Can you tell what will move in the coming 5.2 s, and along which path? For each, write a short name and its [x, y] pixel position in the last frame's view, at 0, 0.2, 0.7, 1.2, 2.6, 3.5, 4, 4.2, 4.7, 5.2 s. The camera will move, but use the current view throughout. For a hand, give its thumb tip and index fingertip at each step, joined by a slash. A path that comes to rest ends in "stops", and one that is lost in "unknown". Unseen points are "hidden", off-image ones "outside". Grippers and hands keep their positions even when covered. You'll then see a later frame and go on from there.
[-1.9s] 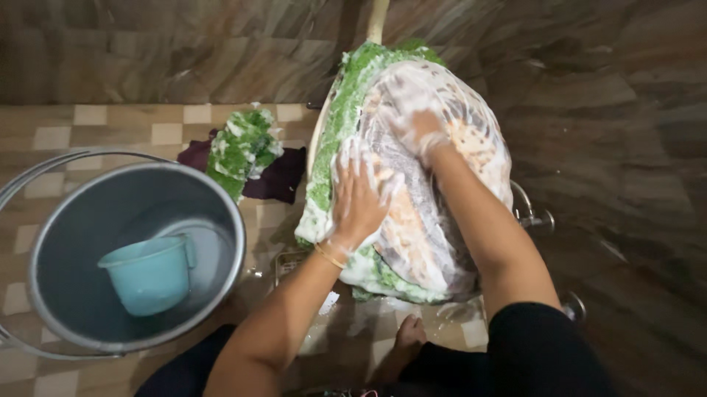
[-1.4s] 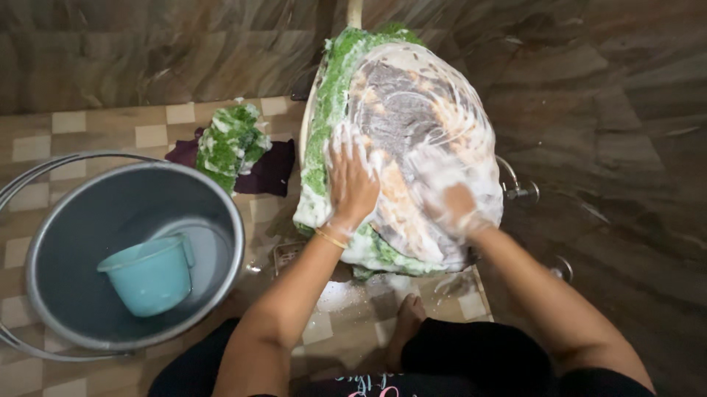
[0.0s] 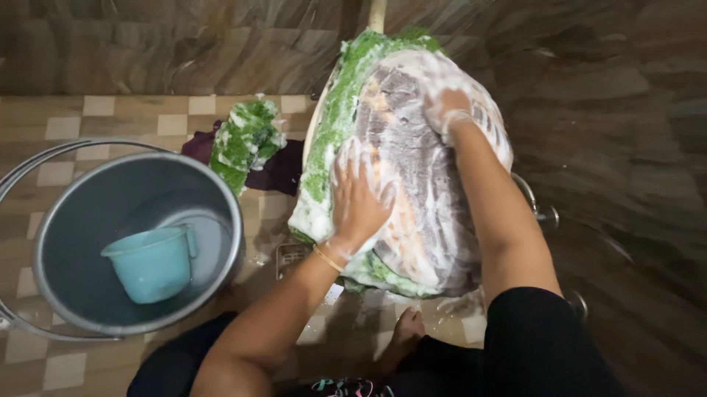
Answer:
left hand: [393, 185]/[361, 148] [391, 184]/[361, 148] [398, 189]/[365, 152] [382, 179]/[368, 147] [386, 192]/[370, 152] [424, 216]/[409, 167] [423, 217]/[426, 188] [422, 212]/[425, 187] [421, 222]/[425, 190] [419, 211]/[419, 192]
right hand: [424, 98]/[430, 97] [463, 132]/[466, 120] [421, 154]/[413, 141] [419, 219]/[416, 202] [389, 107]/[387, 85] [425, 160]/[417, 139] [458, 143]/[456, 132] [462, 111]/[473, 99] [458, 211]/[456, 194] [483, 180]/[482, 163]

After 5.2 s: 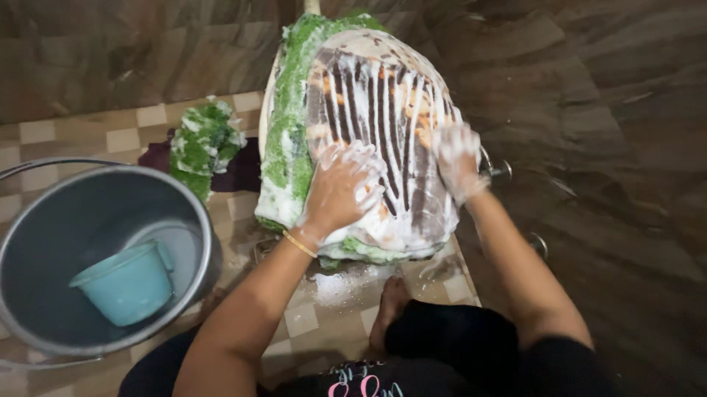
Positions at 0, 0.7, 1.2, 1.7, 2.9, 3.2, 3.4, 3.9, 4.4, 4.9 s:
left hand: [379, 188]/[378, 171] [375, 179]/[381, 157] [373, 180]/[354, 135] [361, 181]/[335, 144] [338, 116]/[339, 89] [368, 193]/[381, 164] [357, 167]/[368, 139] [387, 174]/[405, 157] [413, 168]/[432, 145] [387, 116]/[393, 89]
right hand: [442, 150]/[439, 135] [439, 105]/[442, 95] [380, 204]/[377, 176] [365, 143]/[348, 108] [407, 189]/[412, 176] [407, 187]/[413, 174] [411, 188]/[417, 176] [413, 183]/[421, 174] [419, 185]/[435, 171] [421, 184]/[440, 165]

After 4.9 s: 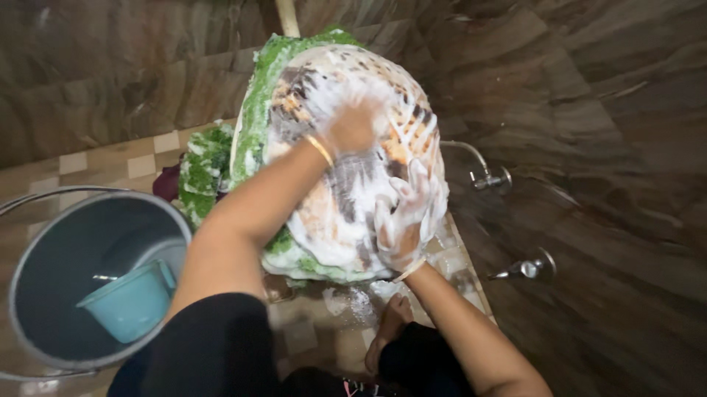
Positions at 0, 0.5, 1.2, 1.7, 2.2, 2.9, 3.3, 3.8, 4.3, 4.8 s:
oval brown and orange patterned mat: [356, 160] [353, 156] [363, 155] [359, 154] [356, 154] [350, 152] [353, 141] stops
left hand: [367, 125]/[371, 97] [349, 55]/[350, 39] [338, 100]/[344, 76] [316, 115]/[322, 87] [340, 223]/[355, 202] [338, 198]/[317, 160] [329, 186]/[318, 155] [317, 177]/[309, 153] stops
right hand: [382, 199]/[396, 180] [379, 199]/[384, 185] [390, 197]/[405, 172] [388, 198]/[396, 176] [398, 186]/[405, 175] [404, 212]/[415, 196] [428, 169]/[431, 163] [377, 177]/[382, 156] [380, 160]/[384, 142] [377, 142]/[380, 134]

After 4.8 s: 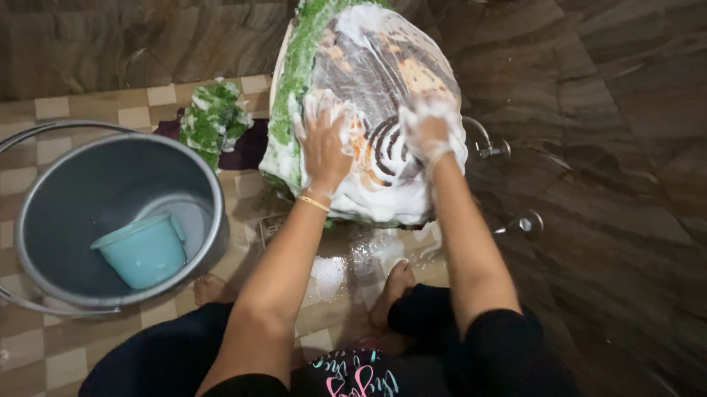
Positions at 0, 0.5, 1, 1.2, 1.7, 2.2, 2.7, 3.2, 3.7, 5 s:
left hand: [347, 141]/[347, 112] [349, 138]/[346, 107] [346, 141]/[345, 110] [344, 143]/[341, 114] [345, 149]/[341, 117] [346, 150]/[344, 115] [350, 138]/[342, 113] [347, 152]/[330, 116] [341, 148]/[330, 110] [344, 156]/[328, 112]
right hand: [401, 116]/[403, 109] [423, 151]/[413, 135] [410, 166]/[411, 148] [395, 141]/[395, 123] [412, 130]/[411, 122] [411, 129]/[422, 118] [406, 148]/[405, 132] [390, 169]/[387, 151] [367, 177]/[356, 151] [390, 146]/[375, 118]

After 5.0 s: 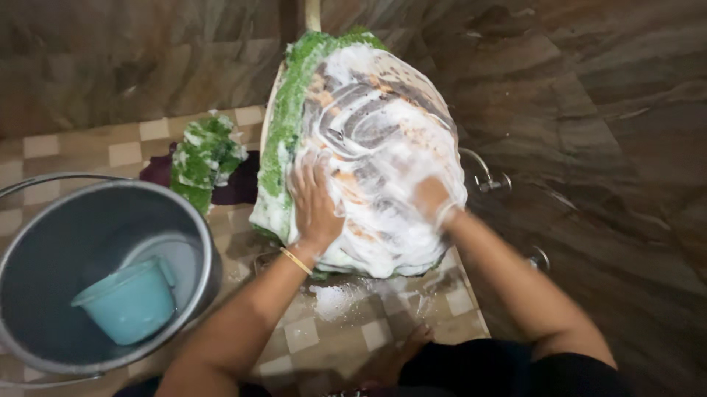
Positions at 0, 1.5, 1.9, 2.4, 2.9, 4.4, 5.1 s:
oval brown and orange patterned mat: [382, 159] [386, 158] [376, 163] [378, 162] [374, 161] [413, 169] [422, 154]
left hand: [339, 198]/[322, 156] [339, 202]/[308, 163] [338, 197]/[310, 159] [331, 186]/[314, 159] [344, 190]/[307, 163] [373, 105]/[325, 83] [380, 102]/[382, 101]
right hand: [388, 186]/[372, 157] [283, 103]/[273, 99] [308, 115]/[296, 106] [342, 177]/[333, 151] [396, 85]/[418, 72] [493, 103]/[497, 96] [511, 76]/[512, 87]

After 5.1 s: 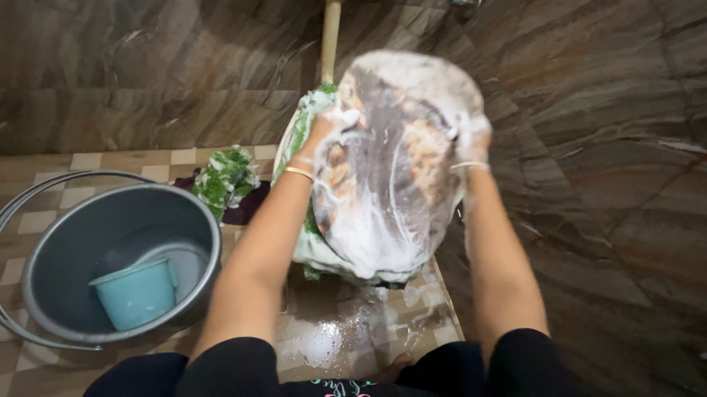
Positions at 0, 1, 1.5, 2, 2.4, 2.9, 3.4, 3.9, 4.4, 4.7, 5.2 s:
oval brown and orange patterned mat: [392, 165] [370, 179] [370, 183] [374, 186] [371, 184] [372, 176] [382, 172] [380, 175] [378, 178] [382, 174] [370, 182]
left hand: [356, 115]/[358, 116] [330, 173]/[321, 155] [347, 184]/[352, 162] [349, 189]/[354, 166] [352, 180]/[361, 158] [333, 179]/[345, 157] [336, 184]/[340, 154] [339, 183]/[340, 160] [333, 190]/[337, 162] [337, 183]/[333, 155] [347, 169]/[335, 152]
right hand: [459, 113]/[461, 121] [419, 174]/[438, 152] [366, 186]/[374, 189] [385, 193]/[388, 181] [396, 194]/[399, 173] [402, 189]/[399, 171] [385, 182]/[391, 167] [375, 174]/[371, 155] [397, 174]/[399, 170] [351, 183]/[353, 172] [363, 165]/[364, 148]

